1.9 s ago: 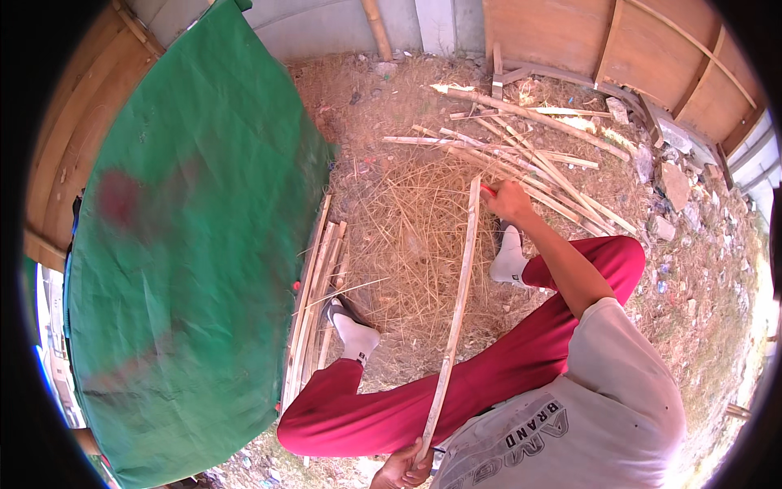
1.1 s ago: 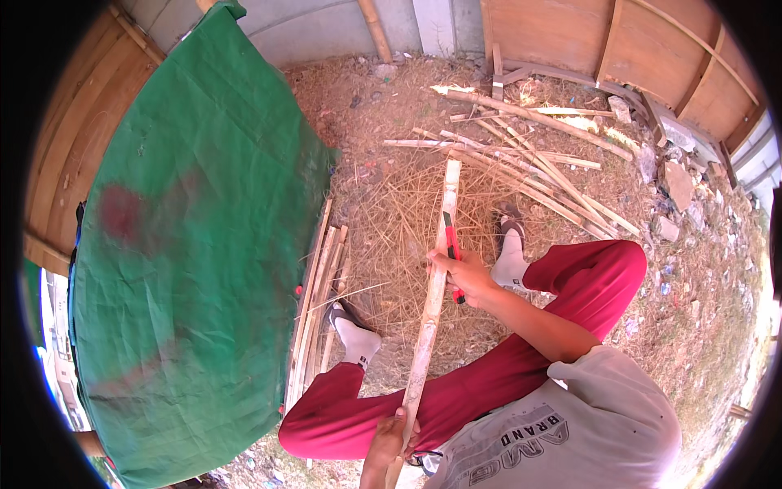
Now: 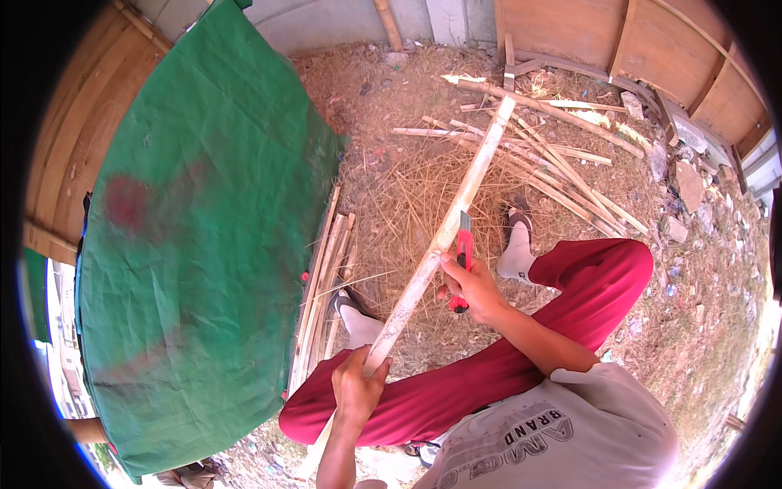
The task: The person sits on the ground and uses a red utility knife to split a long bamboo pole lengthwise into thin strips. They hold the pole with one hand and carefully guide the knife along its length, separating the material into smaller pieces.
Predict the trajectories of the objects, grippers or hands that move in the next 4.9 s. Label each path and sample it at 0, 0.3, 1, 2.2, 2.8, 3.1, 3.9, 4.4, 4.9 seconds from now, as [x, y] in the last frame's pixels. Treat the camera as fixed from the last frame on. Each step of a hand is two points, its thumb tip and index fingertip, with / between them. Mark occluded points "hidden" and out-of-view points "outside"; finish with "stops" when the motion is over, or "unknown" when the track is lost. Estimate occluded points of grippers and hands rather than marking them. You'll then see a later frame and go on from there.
red utility knife: [463, 259] [444, 272] [428, 258] [429, 263] [423, 270] [426, 266] [432, 268] [439, 258] [461, 240]
long pale bamboo strip: [415, 287] [391, 294] [387, 302] [396, 303] [394, 302] [395, 303] [393, 306] [412, 285] [438, 247]
left hand: [388, 361]/[374, 351] [381, 353]/[366, 342] [386, 347]/[368, 337] [406, 342]/[386, 335] [406, 341]/[388, 333] [405, 341]/[385, 331] [410, 343]/[400, 341] [421, 334]/[412, 326] [389, 408]/[351, 371]
right hand: [443, 258]/[432, 263] [445, 280]/[445, 260] [436, 272]/[440, 258] [429, 272]/[432, 263] [429, 277]/[432, 266] [432, 276]/[436, 265] [430, 274]/[436, 269] [416, 262]/[413, 265] [440, 237]/[434, 238]

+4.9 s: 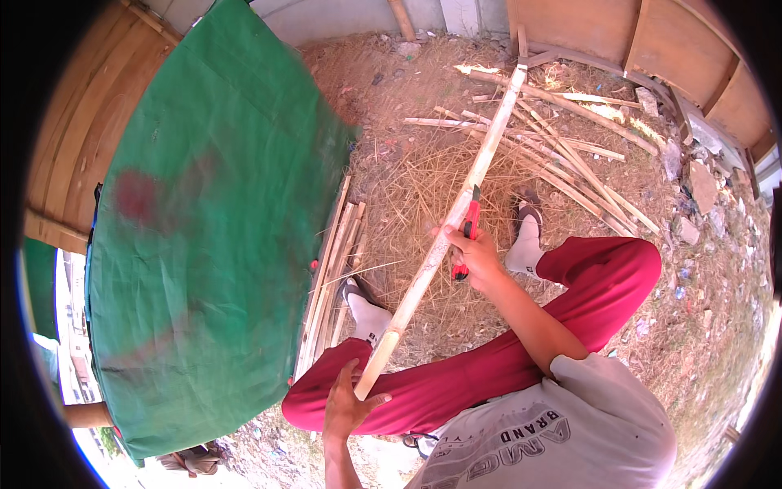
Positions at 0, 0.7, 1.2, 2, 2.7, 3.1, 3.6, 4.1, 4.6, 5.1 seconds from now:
red utility knife: [468, 232] [488, 179] [440, 284] [444, 269] [467, 235] [426, 284] [431, 272] [516, 188] [459, 218] [460, 213]
long pale bamboo strip: [445, 238] [450, 219] [418, 245] [420, 281] [423, 289] [420, 246] [425, 250] [453, 265] [434, 233] [435, 212]
left hand: [390, 397]/[355, 360] [409, 364]/[397, 376] [427, 358]/[416, 371] [417, 387]/[411, 392] [421, 394]/[412, 392] [411, 360]/[394, 358] [413, 376]/[402, 374] [409, 409]/[396, 408] [410, 354]/[394, 345] [437, 337]/[418, 347]
right hand: [446, 229]/[440, 230] [471, 189]/[466, 192] [443, 294]/[447, 280] [446, 269]/[449, 262] [460, 239]/[462, 233] [425, 293]/[427, 282] [436, 277]/[442, 269] [509, 188]/[513, 198] [432, 222]/[433, 225] [447, 220]/[447, 217]

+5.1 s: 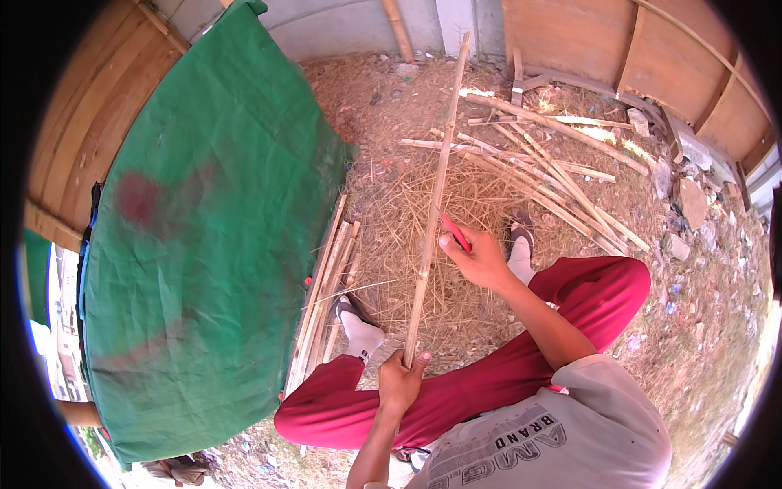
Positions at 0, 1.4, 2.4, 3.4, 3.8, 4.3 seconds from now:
red utility knife: [456, 233] [471, 233] [433, 283] [470, 230] [459, 229] [442, 235]
long pale bamboo strip: [431, 232] [436, 285] [416, 254] [438, 303] [431, 295] [415, 296]
left hand: [431, 353]/[412, 364] [444, 396]/[429, 387] [413, 379]/[408, 379] [417, 434]/[409, 434] [414, 441]/[414, 432] [400, 453]/[402, 441]
right hand: [443, 241]/[443, 237] [467, 233]/[480, 238] [432, 292]/[441, 283] [469, 234]/[477, 233] [458, 235]/[464, 230] [439, 242]/[444, 236]

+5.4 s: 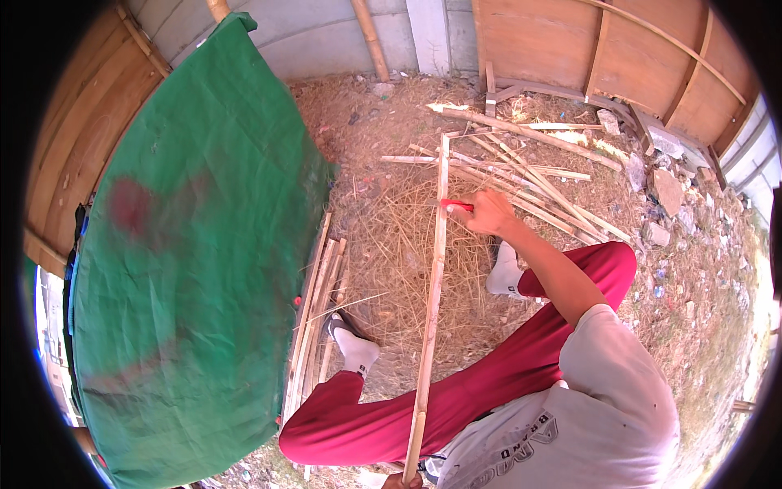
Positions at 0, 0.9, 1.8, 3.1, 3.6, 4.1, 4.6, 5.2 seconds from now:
red utility knife: [458, 205] [494, 171] [458, 240] [445, 232] [458, 224] [459, 222] [458, 223] [464, 234]
long pale bamboo strip: [433, 308] [431, 322] [417, 311] [389, 289] [391, 291] [392, 286] [391, 286] [322, 279]
left hand: [425, 480]/[424, 474] outside [398, 484]/[398, 472] [341, 464]/[339, 462] [338, 449]/[325, 444] [331, 446]/[313, 437] [324, 445]/[313, 441] [273, 433]/[264, 429]
right hand: [453, 213]/[458, 208] [485, 169]/[497, 175] [440, 230]/[440, 238] [425, 223]/[427, 227] [433, 218]/[440, 227] [433, 219]/[443, 227] [433, 221]/[441, 229] [441, 232]/[445, 247]

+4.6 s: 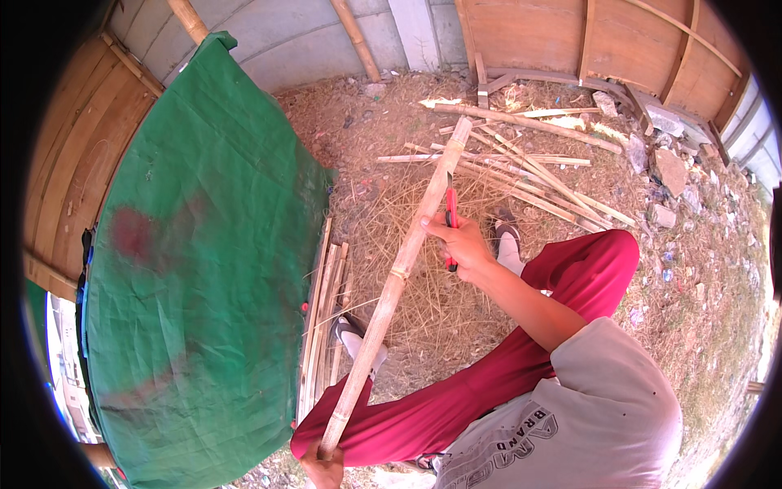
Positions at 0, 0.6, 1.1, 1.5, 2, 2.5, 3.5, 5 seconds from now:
red utility knife: [451, 221] [458, 232] [579, 156] [628, 160] [591, 185] [514, 212] [501, 230] [501, 230]
long pale bamboo strip: [393, 287] [327, 284] [302, 317] [310, 328] [314, 326] [317, 309] stops
left hand: [335, 447]/[324, 443] [285, 437]/[277, 434] [281, 419]/[277, 421] [296, 417]/[286, 414] [309, 420]/[308, 420] [329, 405]/[348, 407] [340, 367]/[350, 371] [315, 391]/[307, 392]
right hand: [423, 222]/[433, 229] [434, 232]/[440, 247] [554, 159]/[563, 176] [621, 165]/[625, 183] [589, 193]/[592, 203] [510, 244]/[517, 239] [555, 223]/[566, 214] [583, 224]/[593, 219]

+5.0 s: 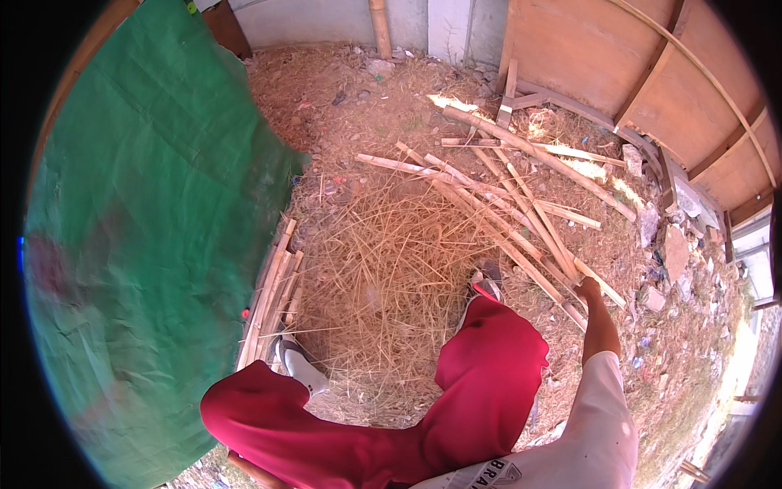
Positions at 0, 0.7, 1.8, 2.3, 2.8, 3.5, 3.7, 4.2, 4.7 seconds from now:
bamboo strip with a dark-stained end: [546, 222] [542, 232] [686, 237] [727, 245] [432, 192] [382, 268] [375, 266] [358, 252] [353, 273]
left hand: [242, 440]/[234, 432] [255, 448]/[236, 441] [240, 451]/[243, 432] [219, 444]/[207, 431] [248, 354]/[199, 310] [331, 326]/[299, 288] [322, 319]/[308, 297] [323, 339]/[322, 336] [364, 381]/[370, 383]
right hand: [568, 287]/[579, 284] [568, 292]/[572, 292] [714, 252]/[715, 255] [752, 311]/[759, 302] [566, 213]/[565, 194] [468, 245]/[458, 238] [453, 249]/[439, 240] [441, 236]/[442, 226] [425, 272]/[430, 243]

